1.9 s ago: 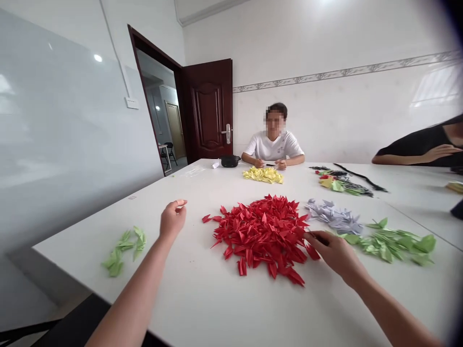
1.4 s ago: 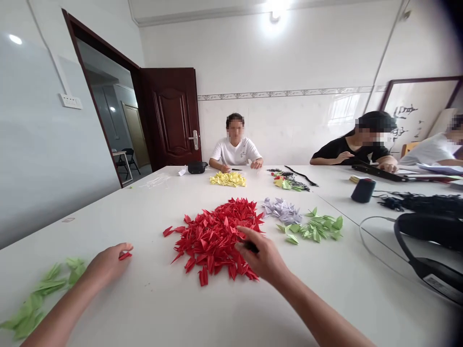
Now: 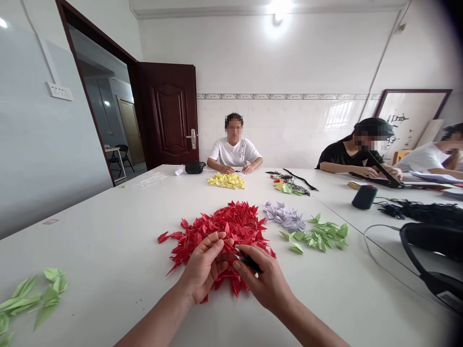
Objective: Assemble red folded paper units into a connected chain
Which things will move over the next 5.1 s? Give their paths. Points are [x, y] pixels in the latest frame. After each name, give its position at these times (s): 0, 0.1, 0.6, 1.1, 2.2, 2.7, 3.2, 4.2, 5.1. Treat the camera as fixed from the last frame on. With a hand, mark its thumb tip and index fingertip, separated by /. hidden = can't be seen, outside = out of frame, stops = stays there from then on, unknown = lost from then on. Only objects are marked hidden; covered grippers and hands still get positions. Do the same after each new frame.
black thread snips: [248, 260] [247, 263] [244, 265] [240, 263] [244, 258] [245, 260] [253, 258] [282, 234] [281, 236]
red folded paper crane: [227, 247] [227, 244] [228, 248] [228, 249] [234, 252] [235, 253] [237, 247] hidden hidden
left hand: [224, 242]/[223, 235] [223, 242]/[223, 234] [224, 248]/[223, 233] [224, 247]/[225, 236] [232, 252]/[233, 243] [233, 252]/[235, 244] [229, 248]/[227, 241] [100, 252]/[89, 237] [121, 269]/[117, 255]
right hand: [237, 264]/[234, 250] [236, 265]/[232, 250] [237, 266]/[231, 252] [238, 264]/[231, 252] [241, 260]/[233, 248] [242, 260]/[233, 248] [239, 260]/[239, 246] [276, 229]/[274, 236] [273, 234]/[272, 242]

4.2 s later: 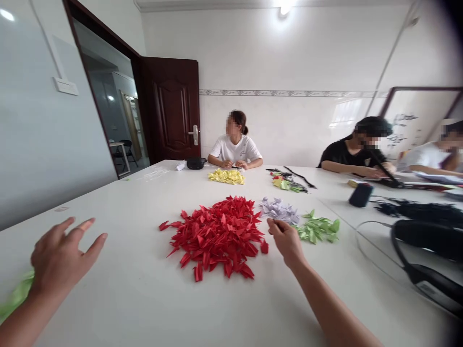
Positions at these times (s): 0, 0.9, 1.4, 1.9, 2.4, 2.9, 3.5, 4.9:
black thread snips: [276, 224] [275, 226] [274, 228] [266, 228] [238, 249] [237, 253] [237, 254] [240, 253]
green folded paper crane: hidden [113, 249] [132, 234] [194, 220] [210, 230] [217, 240] [220, 244] [223, 247]
left hand: [110, 232]/[101, 219] [128, 249]/[124, 237] [140, 228]/[137, 229] [195, 208]/[199, 210] [207, 229]/[209, 222] [221, 241]/[225, 235] [225, 246]/[230, 240] [226, 248]/[230, 240]
right hand: [270, 219]/[268, 226] [267, 224]/[267, 232] [264, 225]/[265, 234] [256, 225]/[257, 230] [228, 250]/[226, 235] [229, 250]/[226, 257] [229, 252]/[228, 260] [229, 253]/[225, 245]

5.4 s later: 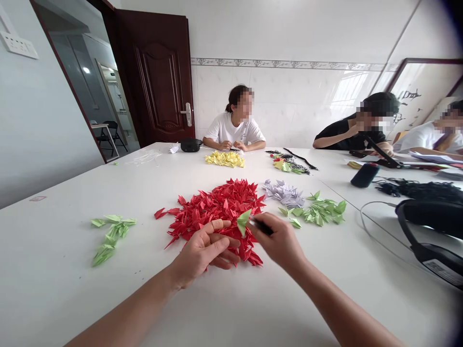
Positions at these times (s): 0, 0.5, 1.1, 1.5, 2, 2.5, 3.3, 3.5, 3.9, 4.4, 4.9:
black thread snips: [261, 227] [297, 211] [296, 211] [294, 211] [292, 209] [242, 242] [239, 246] [239, 249] [242, 248] [244, 252] [242, 253]
green folded paper crane: [244, 221] [285, 210] [284, 218] stops
green folded paper crane: hidden hidden hidden [134, 219] [156, 200] [205, 220] [221, 238] [222, 244] [224, 244] [225, 247] [224, 249]
left hand: [231, 240]/[231, 225] [195, 208]/[196, 203] [130, 218]/[125, 211] [136, 224]/[137, 220] [158, 193]/[157, 183] [200, 215]/[202, 213] [216, 229]/[214, 230] [218, 232]/[216, 231] [220, 236]/[217, 236] [219, 239]/[218, 238] [218, 243]/[217, 244]
right hand: [251, 226]/[250, 226] [288, 210]/[292, 218] [288, 210]/[290, 213] [286, 210]/[287, 215] [281, 205]/[284, 207] [232, 245]/[228, 234] [230, 245]/[230, 256] [230, 246]/[229, 255] [229, 251]/[227, 246] [230, 254]/[228, 246] [230, 259]/[230, 246]

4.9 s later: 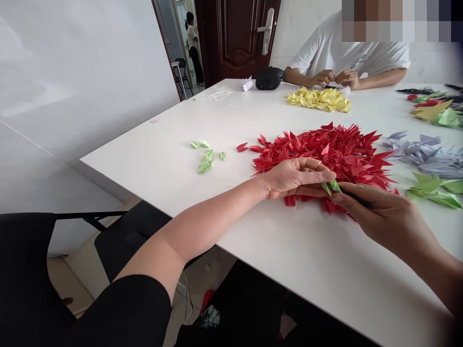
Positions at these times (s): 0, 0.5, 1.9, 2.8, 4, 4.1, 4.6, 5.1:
black thread snips: [354, 198] [351, 197] [354, 208] [376, 182] [363, 186] [363, 187] [367, 187] [377, 184]
green folded paper crane: [331, 186] [330, 187] [323, 199] [349, 154] [346, 169] [345, 169] [346, 168] [355, 170]
left hand: [337, 175]/[332, 177] [340, 172]/[331, 176] [328, 206]/[329, 186] [345, 156]/[344, 146] [342, 170]/[346, 161] [343, 170]/[347, 162] [341, 168]/[343, 161] [359, 174]/[351, 167]
right hand: [335, 198]/[330, 187] [335, 196]/[328, 187] [330, 208]/[334, 203] [363, 175]/[339, 178] [350, 180]/[330, 185] [349, 181]/[330, 185] [352, 178]/[336, 189] [352, 177]/[344, 183]

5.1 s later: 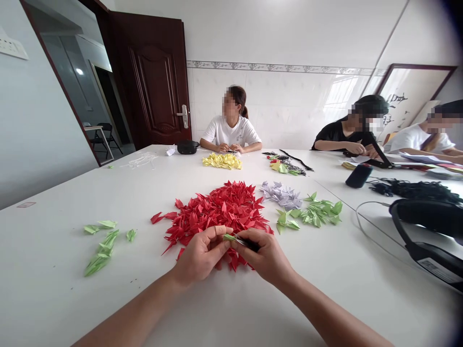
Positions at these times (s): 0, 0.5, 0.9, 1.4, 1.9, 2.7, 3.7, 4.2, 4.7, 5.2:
black thread snips: [248, 244] [298, 212] [284, 218] [286, 216] [286, 216] [272, 217] [246, 246] [245, 248] [243, 249] [241, 248]
green folded paper crane: [230, 238] [285, 215] [280, 216] stops
green folded paper crane: hidden hidden hidden [124, 224] [126, 221] [192, 203] [228, 242] [224, 238] [222, 238] [220, 234]
left hand: [233, 242]/[234, 231] [173, 206]/[174, 198] [129, 225]/[118, 217] [121, 232]/[125, 218] [125, 222]/[125, 219] [184, 208]/[185, 210] [225, 246]/[227, 235] [221, 241]/[225, 237] [215, 239]/[219, 241] [212, 235]/[215, 239]
right hand: [232, 243]/[233, 247] [286, 210]/[293, 206] [277, 222]/[281, 217] [279, 216]/[282, 216] [279, 216]/[280, 220] [261, 215]/[261, 214] [232, 246]/[229, 249] [231, 250]/[230, 243] [230, 248]/[226, 256] [230, 246]/[226, 251]

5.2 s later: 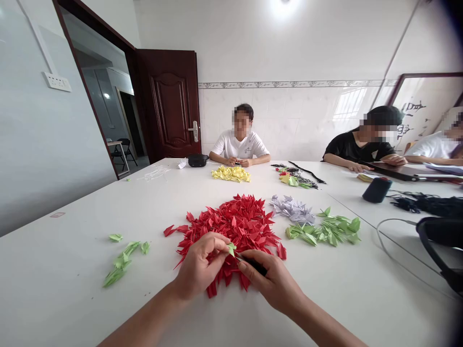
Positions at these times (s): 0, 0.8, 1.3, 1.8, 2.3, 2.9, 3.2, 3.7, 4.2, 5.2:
left hand: [224, 250]/[227, 254] [223, 251]/[228, 251] [226, 256]/[232, 257] stops
right hand: [242, 261]/[238, 267] [245, 257]/[241, 254] [242, 264]/[239, 261] [242, 263]/[239, 261] [242, 265]/[239, 263] [241, 265]/[238, 262] [241, 265]/[238, 261] [244, 262]/[239, 259] [243, 261]/[240, 269] [244, 261]/[239, 266]

